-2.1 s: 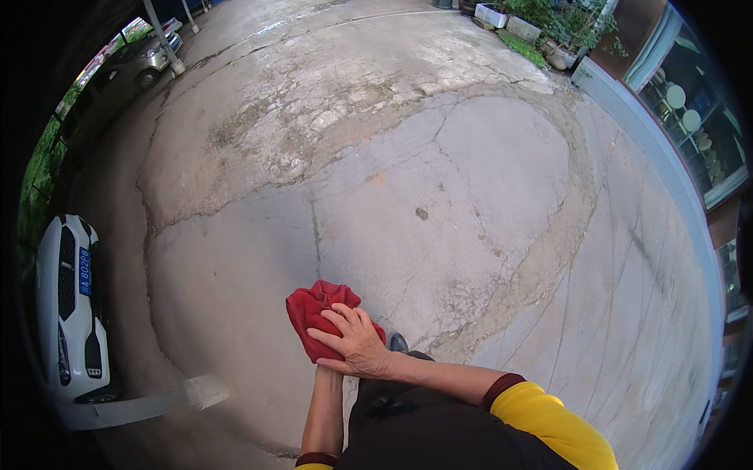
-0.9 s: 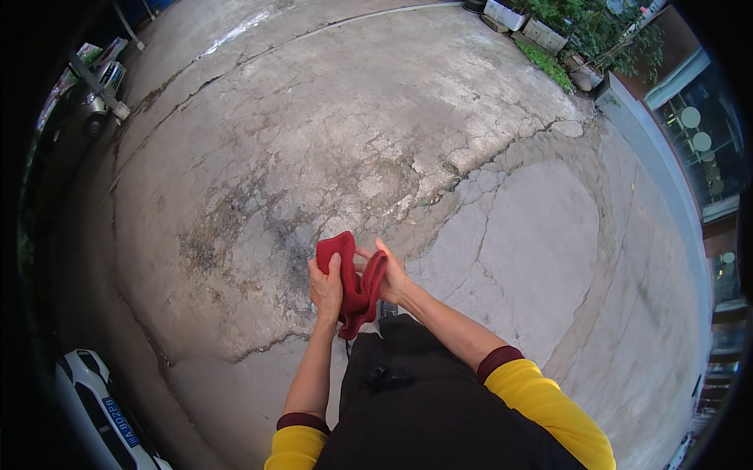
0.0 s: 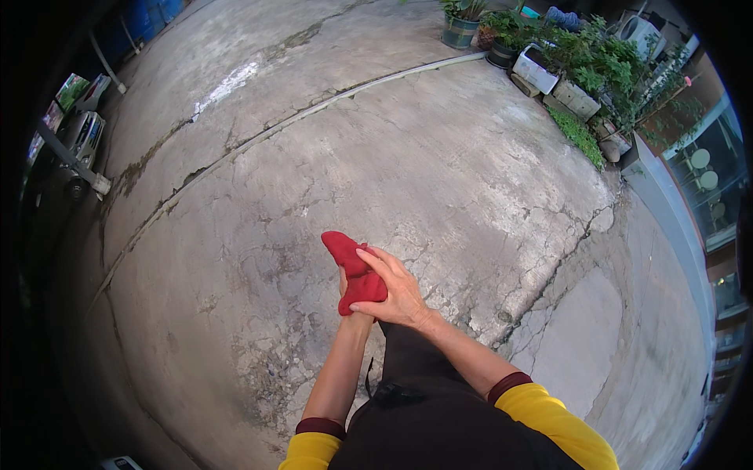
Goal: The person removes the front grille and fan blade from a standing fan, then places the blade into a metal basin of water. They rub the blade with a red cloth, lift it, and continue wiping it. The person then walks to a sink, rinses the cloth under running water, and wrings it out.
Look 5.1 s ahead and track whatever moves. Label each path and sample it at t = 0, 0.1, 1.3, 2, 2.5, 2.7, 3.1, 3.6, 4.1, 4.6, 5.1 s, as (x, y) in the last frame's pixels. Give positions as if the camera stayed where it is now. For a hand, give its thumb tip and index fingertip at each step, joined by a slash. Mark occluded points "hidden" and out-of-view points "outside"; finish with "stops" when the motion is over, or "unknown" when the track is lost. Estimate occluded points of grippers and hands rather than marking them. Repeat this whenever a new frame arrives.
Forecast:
red cloth: (356, 273) (351, 242) (340, 22) outside outside outside outside outside outside outside outside
left hand: (346, 259)/(355, 249) (333, 232)/(348, 223) (338, 26)/(346, 28) outside outside outside outside outside outside outside outside
right hand: (360, 297)/(363, 255) (351, 252)/(354, 218) (336, 13)/(340, 14) outside outside outside outside outside outside outside outside

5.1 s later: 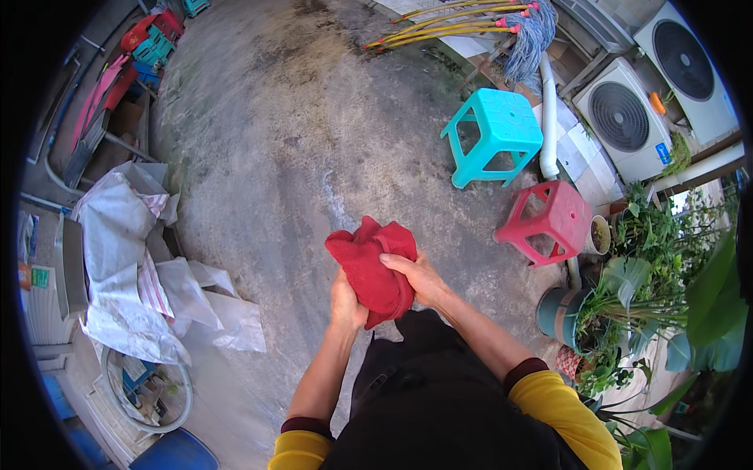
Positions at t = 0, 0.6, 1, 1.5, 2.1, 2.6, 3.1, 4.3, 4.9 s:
red cloth: (376, 267) (311, 49) (321, 7) outside outside outside outside outside outside
left hand: (342, 258)/(360, 248) (299, 53)/(316, 47) (310, 9)/(318, 10) outside outside outside outside outside outside
right hand: (382, 259)/(377, 249) (304, 60)/(302, 41) outside outside outside outside outside outside outside

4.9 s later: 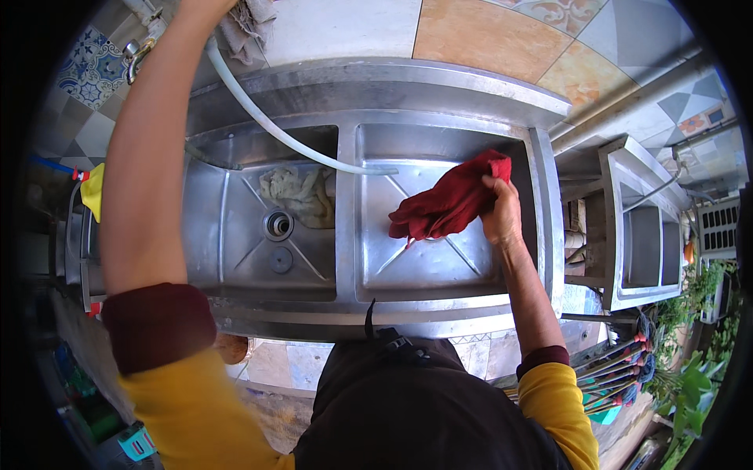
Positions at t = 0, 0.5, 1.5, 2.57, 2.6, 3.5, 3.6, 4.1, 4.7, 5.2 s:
red cloth: (449, 200) (457, 193) (435, 144) (429, 205) (427, 207) (398, 181) (398, 183) (388, 190) (392, 189) (403, 189)
left hand: outside (417, 198)/(411, 189) (438, 159)/(422, 122) (398, 225)/(399, 217) (395, 230)/(393, 225) (378, 201)/(378, 198) (382, 207)/(379, 201) (403, 190)/(416, 188) (412, 186)/(421, 191) (410, 170)/(430, 176)
right hand: (485, 180)/(481, 167) (477, 169)/(472, 160) (448, 141)/(441, 110) (486, 181)/(481, 176) (484, 178)/(480, 172) (424, 168)/(420, 164) (423, 170)/(419, 168) (412, 189)/(416, 196) (420, 178)/(422, 185) (433, 190)/(440, 177)

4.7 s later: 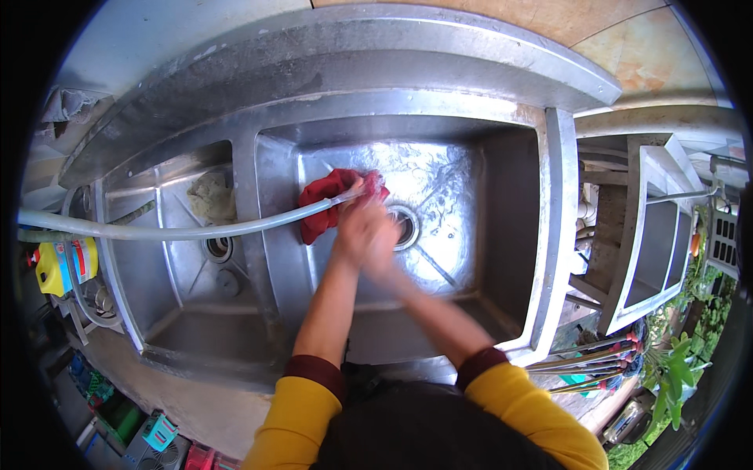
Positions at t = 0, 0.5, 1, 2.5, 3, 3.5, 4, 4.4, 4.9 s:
red cloth: (337, 197) (352, 195) (348, 216) (370, 210) (372, 212) (380, 211) (364, 217) (370, 220) (390, 260)
left hand: (367, 183)/(381, 191) (358, 171)/(392, 170) (346, 187)/(371, 196) (354, 190)/(377, 185) (356, 187)/(373, 188) (369, 181)/(390, 173) (343, 194)/(366, 193) (359, 192)/(371, 193) (405, 262)/(404, 255)
right hand: (372, 186)/(376, 193) (394, 193)/(407, 169) (355, 288)/(354, 275) (377, 210)/(378, 213) (352, 202)/(364, 215) (391, 185)/(398, 170) (343, 252)/(346, 245) (343, 238)/(351, 236) (392, 245)/(392, 203)

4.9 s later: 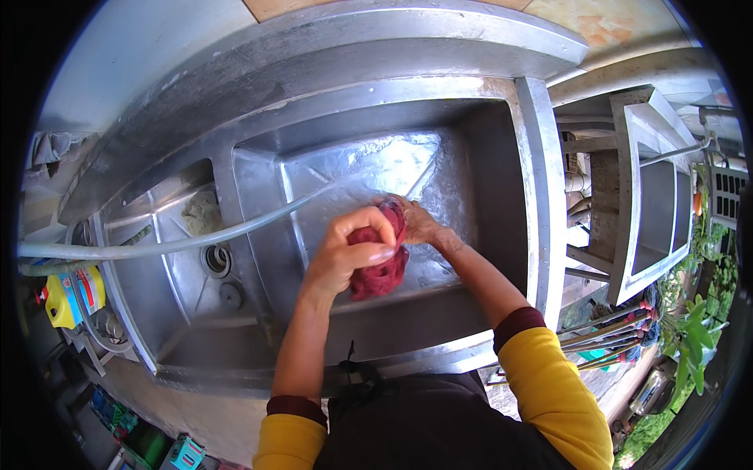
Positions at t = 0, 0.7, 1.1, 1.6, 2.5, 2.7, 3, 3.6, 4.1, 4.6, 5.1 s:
red cloth: (379, 253) (329, 225) (317, 217) (354, 207) (420, 234) (504, 265) (550, 164) (408, 212) (598, 201) (452, 152) (423, 164)
left hand: (384, 251)/(383, 243) (326, 193)/(353, 194) (331, 189)/(344, 193) (363, 214)/(352, 186) (218, 79)/outside unknown
right hand: (384, 239)/(378, 198) (340, 269)/(337, 243) (331, 209)/(340, 215) (375, 182)/(378, 176) (569, 225)/(572, 131) unknown

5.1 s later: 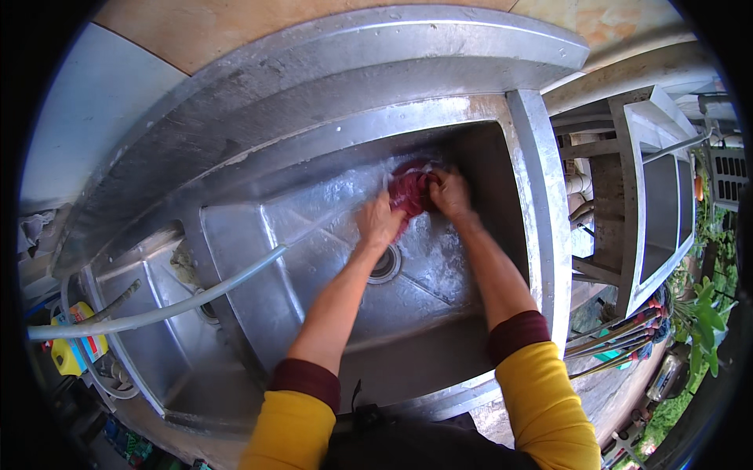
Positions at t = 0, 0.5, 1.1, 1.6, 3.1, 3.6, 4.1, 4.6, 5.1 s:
red cloth: (412, 192) (424, 220) (426, 222) (425, 222) (421, 236) (411, 248) (410, 240) (409, 240) (416, 237)
left hand: (402, 213)/(392, 200) (429, 275)/(433, 253) (422, 288)/(431, 257) (424, 293)/(433, 257) (414, 296)/(427, 276) (414, 296)/(426, 276) (413, 292)/(424, 272) (415, 290)/(424, 271) (407, 278)/(412, 271)
right hand: (432, 188)/(429, 166) (411, 189)/(420, 161) (426, 185)/(432, 178) (425, 184)/(433, 176) (412, 191)/(421, 171) (401, 202)/(411, 194) (397, 186)/(405, 180) (397, 206)/(406, 199) (414, 175)/(420, 169)

